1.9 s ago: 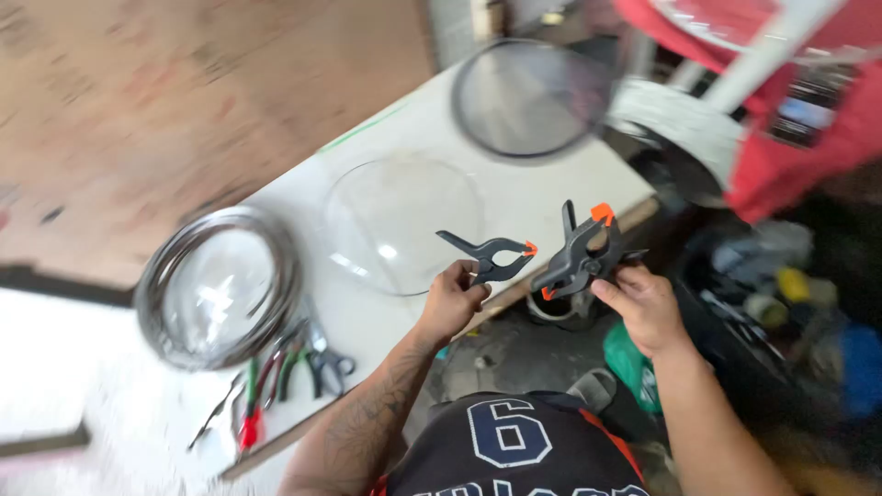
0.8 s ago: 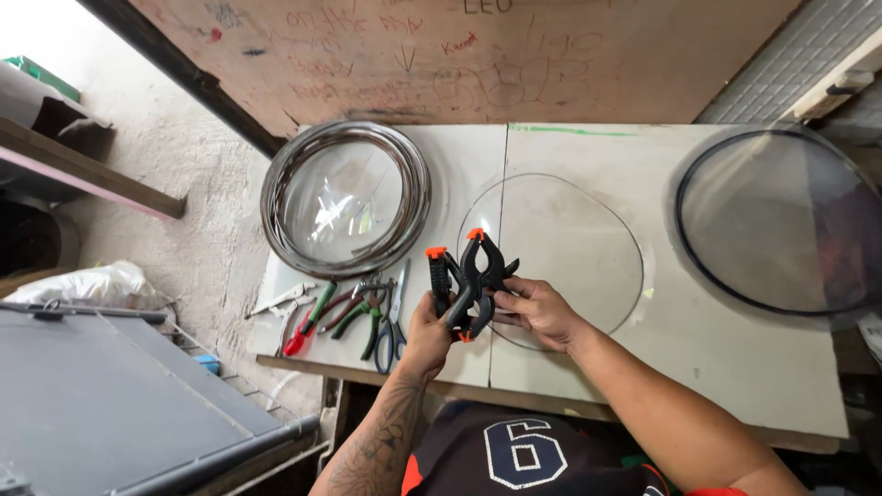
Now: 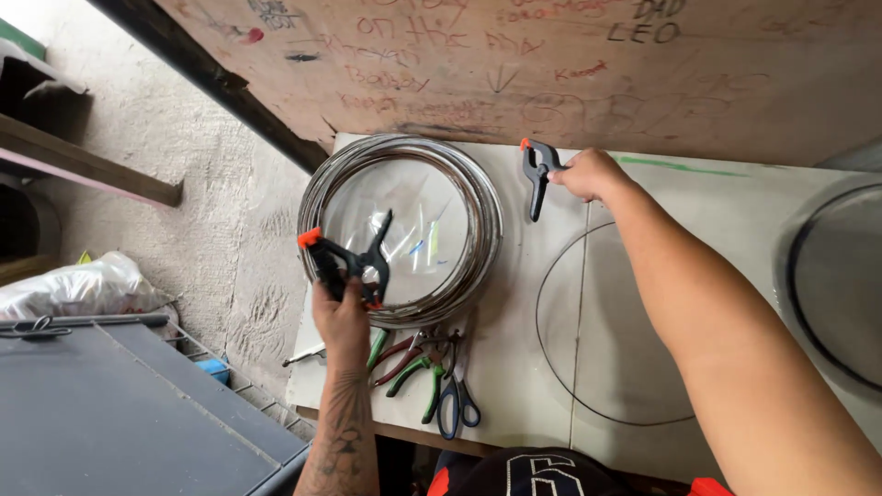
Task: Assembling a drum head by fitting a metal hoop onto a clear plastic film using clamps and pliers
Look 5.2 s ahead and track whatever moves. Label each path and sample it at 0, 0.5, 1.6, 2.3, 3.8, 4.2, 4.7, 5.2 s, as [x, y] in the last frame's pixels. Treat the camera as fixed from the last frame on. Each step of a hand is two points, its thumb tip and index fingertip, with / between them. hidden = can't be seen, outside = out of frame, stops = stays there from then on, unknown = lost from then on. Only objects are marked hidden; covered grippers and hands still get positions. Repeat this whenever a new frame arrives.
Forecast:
black spring clamp with orange tips: [325, 265] [349, 229] [558, 156] stops
black spring clamp with orange tips: [540, 168] [463, 196] [594, 175] stops
black spring clamp with orange tips: [371, 267] [388, 239] [565, 182] [551, 189] stops
clear plastic film scraps: [411, 242] [411, 242] [411, 242] [411, 242] [416, 206] [455, 285] outside outside
left hand: [355, 275]/[345, 273] [371, 240]/[366, 243] [557, 192]/[541, 158] [405, 215]/[352, 197] [410, 232]/[400, 209] [450, 291]/[447, 273] outside/[515, 474] outside
right hand: [553, 180]/[565, 173] [475, 205]/[485, 210] [599, 230]/[612, 202] [548, 313]/[550, 292] [421, 226]/[428, 204] [452, 286]/[456, 265] [546, 468]/[532, 450] outside

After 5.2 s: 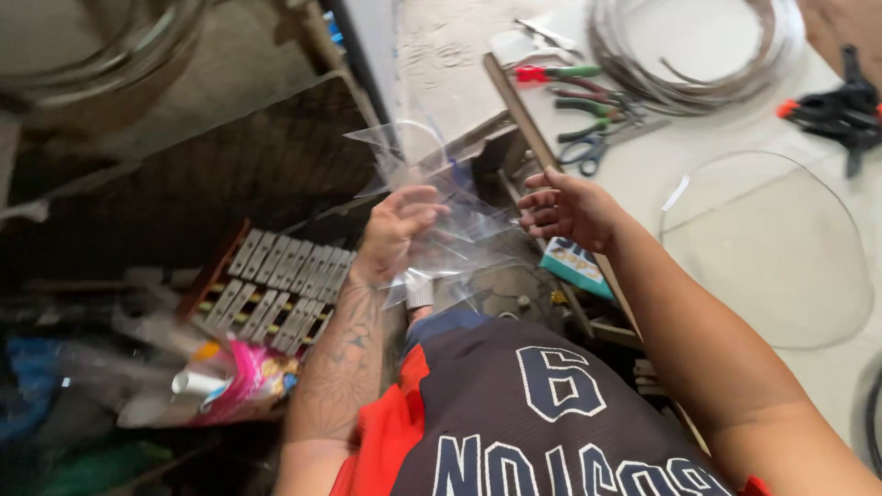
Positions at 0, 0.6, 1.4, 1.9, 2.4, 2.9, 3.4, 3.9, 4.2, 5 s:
clear plastic film scraps: [438, 220] [227, 286] [16, 471] [114, 478] [109, 422] [130, 457] [119, 435] [124, 426] [128, 404] [155, 407]
left hand: [437, 216]/[433, 191] [251, 306]/[240, 298] [49, 461]/[44, 479] [128, 487]/[126, 491] [136, 430]/[125, 434] [146, 460]/[146, 463] [145, 443]/[136, 443] [159, 415]/[151, 420] [162, 400]/[163, 398] [181, 402]/[156, 422]
right hand: [549, 170]/[528, 185] [293, 228]/[300, 238] [317, 209]/[320, 224] [325, 208]/[331, 225] [351, 214]/[354, 227] [366, 215]/[370, 228] [350, 222]/[355, 233] [355, 228]/[361, 240] [345, 231]/[353, 242] [340, 228]/[356, 240]

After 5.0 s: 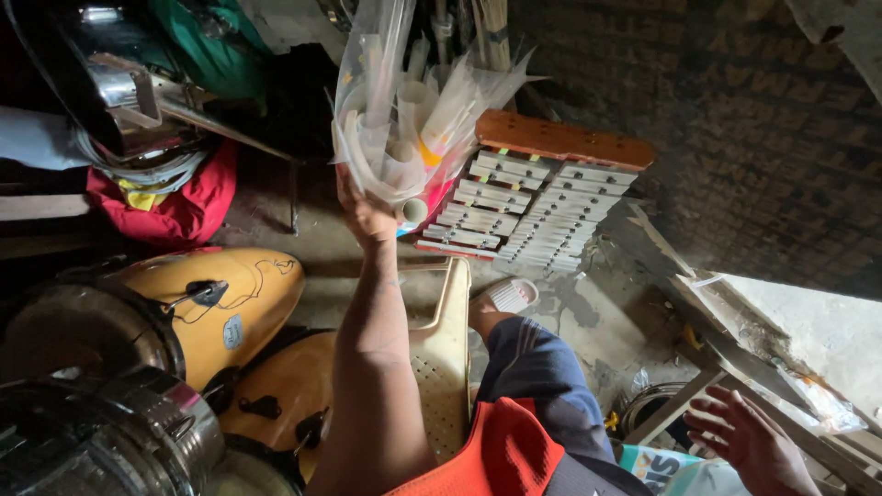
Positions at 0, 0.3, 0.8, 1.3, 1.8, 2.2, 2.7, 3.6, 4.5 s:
clear plastic film scraps: [358, 158] [332, 186] [375, 167] [332, 208] [372, 164] [377, 160] [379, 162] hidden hidden
left hand: [374, 184]/[341, 168] [365, 201]/[369, 212] [386, 189]/[378, 177] [380, 221]/[365, 222] [386, 181]/[378, 169] [415, 169]/[368, 132] [416, 197]/[369, 177] [544, 329]/[533, 318] outside
right hand: [734, 394]/[702, 393] [734, 393]/[706, 388] [727, 389]/[700, 386] [732, 392]/[704, 386] [730, 386]/[703, 382] [740, 385]/[713, 379] [746, 396]/[718, 392] outside outside

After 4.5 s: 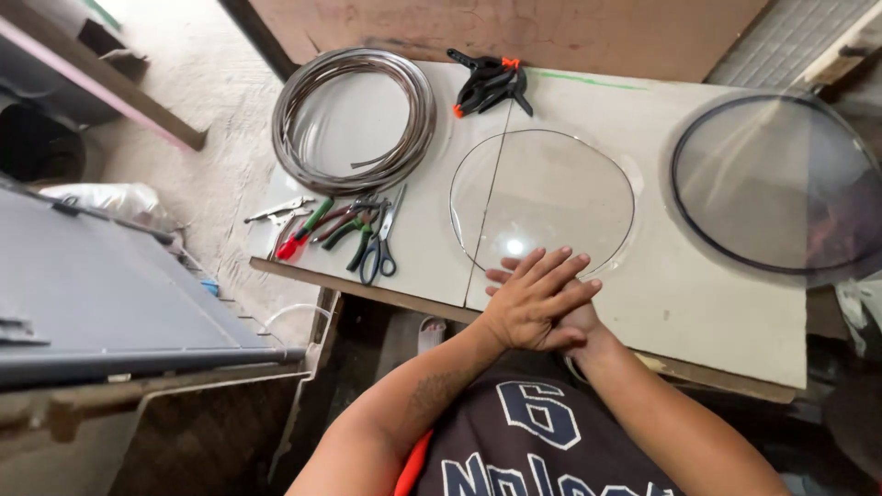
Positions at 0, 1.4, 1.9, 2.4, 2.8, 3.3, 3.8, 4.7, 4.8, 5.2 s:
round clear plastic film: [542, 207] [574, 199] [605, 174] [582, 188] [584, 184] [572, 190] [571, 187] [538, 197] [538, 195] [532, 208]
left hand: [583, 344]/[599, 288] [481, 206]/[480, 211] [538, 208]/[530, 188] [578, 188]/[585, 183] [580, 177]/[582, 179] [562, 173]/[558, 184] [557, 152]/[565, 152] [530, 169]/[532, 177] [524, 162]/[524, 171] [539, 152]/[545, 151]
right hand: [582, 251]/[537, 255] [553, 300]/[576, 269] [592, 238]/[600, 220] [597, 207]/[599, 198] [589, 187]/[593, 192] [580, 181]/[586, 185] [602, 178]/[602, 168] [564, 169]/[552, 171] [567, 163]/[559, 160] [565, 169]/[565, 163]

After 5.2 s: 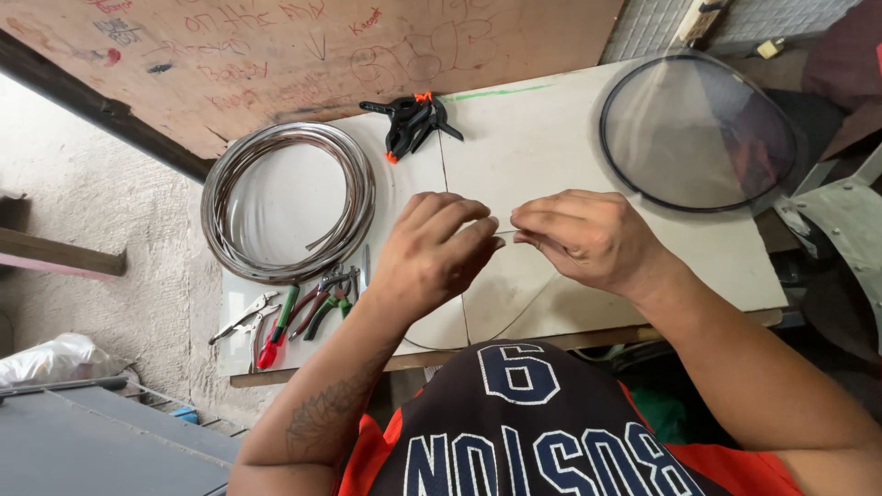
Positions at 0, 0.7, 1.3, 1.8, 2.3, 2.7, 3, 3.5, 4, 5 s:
round clear plastic film: [502, 278] [499, 279] [511, 286] [512, 284] [515, 287] [513, 291] [517, 301] [518, 300] [516, 303] [511, 293]
left hand: [486, 229]/[493, 227] [485, 235]/[485, 239] [495, 233]/[493, 230] [484, 239]/[484, 246] [494, 233]/[492, 227] [493, 242]/[489, 246] [494, 254]/[489, 262] [497, 250]/[499, 237] [493, 250]/[497, 259] [491, 240]/[487, 237]
right hand: [514, 230]/[512, 225] [507, 233]/[504, 221] [514, 232]/[512, 224] [514, 236]/[511, 225] [514, 235]/[510, 220] [504, 240]/[507, 234] [507, 250]/[508, 248] [517, 252]/[511, 235] [509, 249]/[502, 248] [509, 239]/[506, 228]

